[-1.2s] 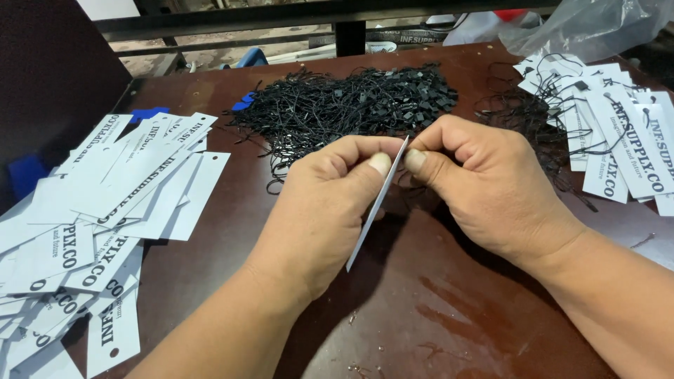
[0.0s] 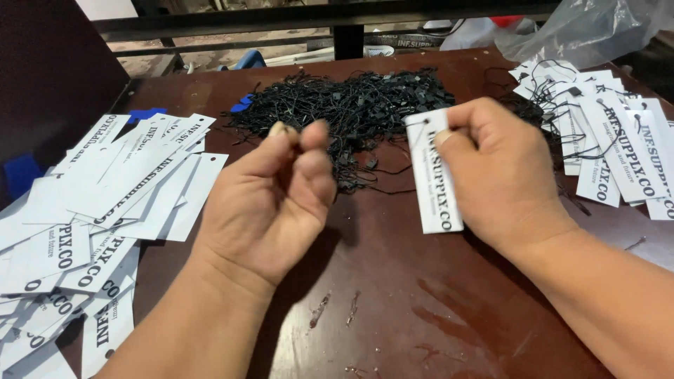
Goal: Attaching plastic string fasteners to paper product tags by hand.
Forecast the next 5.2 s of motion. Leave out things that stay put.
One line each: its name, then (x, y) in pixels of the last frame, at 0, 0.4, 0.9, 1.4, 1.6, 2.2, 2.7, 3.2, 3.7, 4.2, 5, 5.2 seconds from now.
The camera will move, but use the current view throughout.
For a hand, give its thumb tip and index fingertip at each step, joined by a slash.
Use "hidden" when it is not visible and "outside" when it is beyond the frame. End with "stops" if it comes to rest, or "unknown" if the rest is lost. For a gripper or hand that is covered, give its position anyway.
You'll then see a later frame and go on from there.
white printed paper tag: (435, 172) (461, 145) (653, 82) (647, 132) stops
white printed paper tag: (128, 168) (128, 168) (128, 168) (128, 168) (128, 168) (128, 168) (128, 168) (128, 168) (128, 168) (128, 168) (151, 153) (169, 119)
black string fastener: (419, 135) (468, 111) hidden hidden hidden hidden hidden hidden hidden hidden hidden hidden
black string fastener: hidden hidden hidden hidden hidden hidden hidden (317, 137) (371, 162) (359, 179) (369, 174) (369, 172)
left hand: (288, 126)/(295, 137) (374, 170)/(362, 181) (327, 142)/(338, 142) (300, 141)/(301, 139) (310, 148)/(314, 146) (329, 152)/(336, 152) (371, 116)/(377, 125) (315, 116)/(311, 127) (364, 161)/(371, 127) (352, 165)/(361, 131) (139, 158)/(143, 148) (160, 128)/(161, 109)
right hand: (446, 135)/(434, 136) (486, 122)/(486, 113) (631, 71)/(638, 42) (480, 122)/(465, 109) (377, 154)/(367, 147) (427, 110)/(428, 128) (489, 104)/(490, 85) (485, 134)/(477, 124) (370, 168)/(361, 152) (362, 187)/(360, 192) (377, 168)/(380, 182) (376, 164)/(379, 179)

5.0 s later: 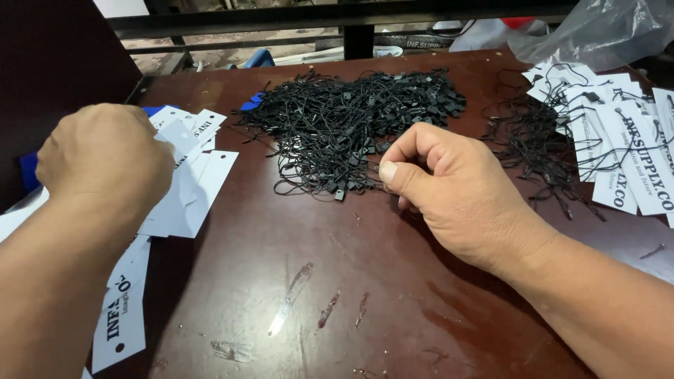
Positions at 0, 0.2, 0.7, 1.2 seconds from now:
white printed paper tag: (163, 151) (182, 117) (393, 161) (395, 168)
black string fastener: (379, 176) (379, 173) (410, 142) (413, 150)
left hand: (151, 155)/(155, 146) (172, 126)/(173, 107) (389, 176)/(409, 148) (392, 199)/(418, 150)
right hand: (387, 170)/(390, 184) (386, 165)/(389, 181) (412, 148)/(412, 159) (421, 139)/(420, 157)

